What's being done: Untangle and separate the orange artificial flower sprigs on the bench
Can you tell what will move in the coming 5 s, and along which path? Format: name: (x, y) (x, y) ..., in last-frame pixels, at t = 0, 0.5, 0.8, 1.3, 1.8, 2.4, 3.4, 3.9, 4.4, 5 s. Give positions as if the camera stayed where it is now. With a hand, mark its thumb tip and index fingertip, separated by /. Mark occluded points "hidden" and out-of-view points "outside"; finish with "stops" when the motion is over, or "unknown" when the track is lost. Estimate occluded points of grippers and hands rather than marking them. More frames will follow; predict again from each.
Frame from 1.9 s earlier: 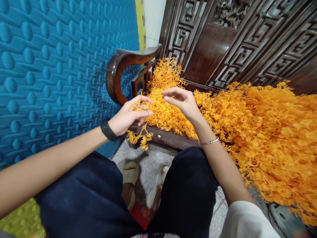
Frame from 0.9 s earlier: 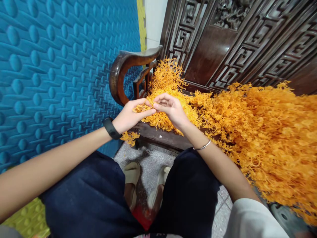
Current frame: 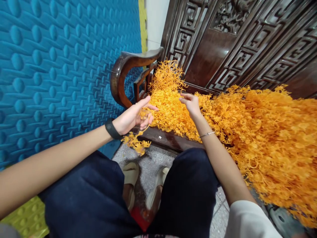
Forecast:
orange artificial flower sprig: (137, 138) (150, 139) (149, 138) (137, 137) (137, 148) (147, 138) (149, 134) (144, 139) (143, 125) (139, 124)
bare orange plastic stem: hidden hidden hidden hidden (159, 137) hidden (183, 97) (185, 84) hidden hidden
left hand: (152, 98)/(159, 111) (149, 93)/(158, 108) (154, 97)/(154, 107) (159, 106)/(154, 114) (160, 117)/(156, 126) (143, 90)/(161, 105) (163, 130)/(166, 130) (164, 125)/(166, 126) (155, 106)/(157, 100) (158, 109)/(150, 103)
right hand: (179, 99)/(180, 95) (145, 127)/(147, 119) (148, 113)/(150, 113) (162, 97)/(166, 99) (187, 89)/(189, 90) (174, 91)/(168, 97) (181, 86)/(173, 85) (187, 85)/(178, 85) (183, 89)/(188, 78) (155, 103)/(158, 107)

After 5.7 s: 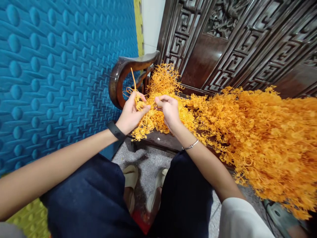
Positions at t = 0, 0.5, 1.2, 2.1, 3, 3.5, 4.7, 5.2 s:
orange artificial flower sprig: (143, 120) (148, 122) (145, 115) (145, 120) (143, 123) (144, 131) (146, 142) (145, 141)
left hand: (152, 108)/(145, 102) (154, 109)/(147, 101) (154, 111)/(145, 98) (155, 113)/(151, 113) (155, 124)/(157, 97) (154, 129)/(162, 116) (164, 120)/(152, 134) (165, 135)/(163, 122)
right hand: (156, 97)/(157, 100) (182, 97)/(183, 97) (149, 114)/(153, 110) (154, 102)/(158, 103) (170, 99)/(170, 99) (151, 116)/(147, 105) (177, 90)/(175, 91) (178, 101)/(180, 99)

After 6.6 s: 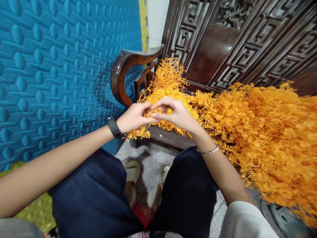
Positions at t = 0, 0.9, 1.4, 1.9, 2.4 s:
orange artificial flower sprig: (140, 130) (142, 131) (149, 125) (152, 145) (149, 129)
left hand: (160, 121)/(154, 117) (160, 109)/(151, 124) (160, 104)/(149, 117) (167, 118)/(151, 131) (159, 119)/(166, 110)
right hand: (151, 116)/(153, 111) (160, 98)/(167, 99) (163, 88)/(165, 90) (188, 78)/(188, 79) (182, 95)/(181, 94)

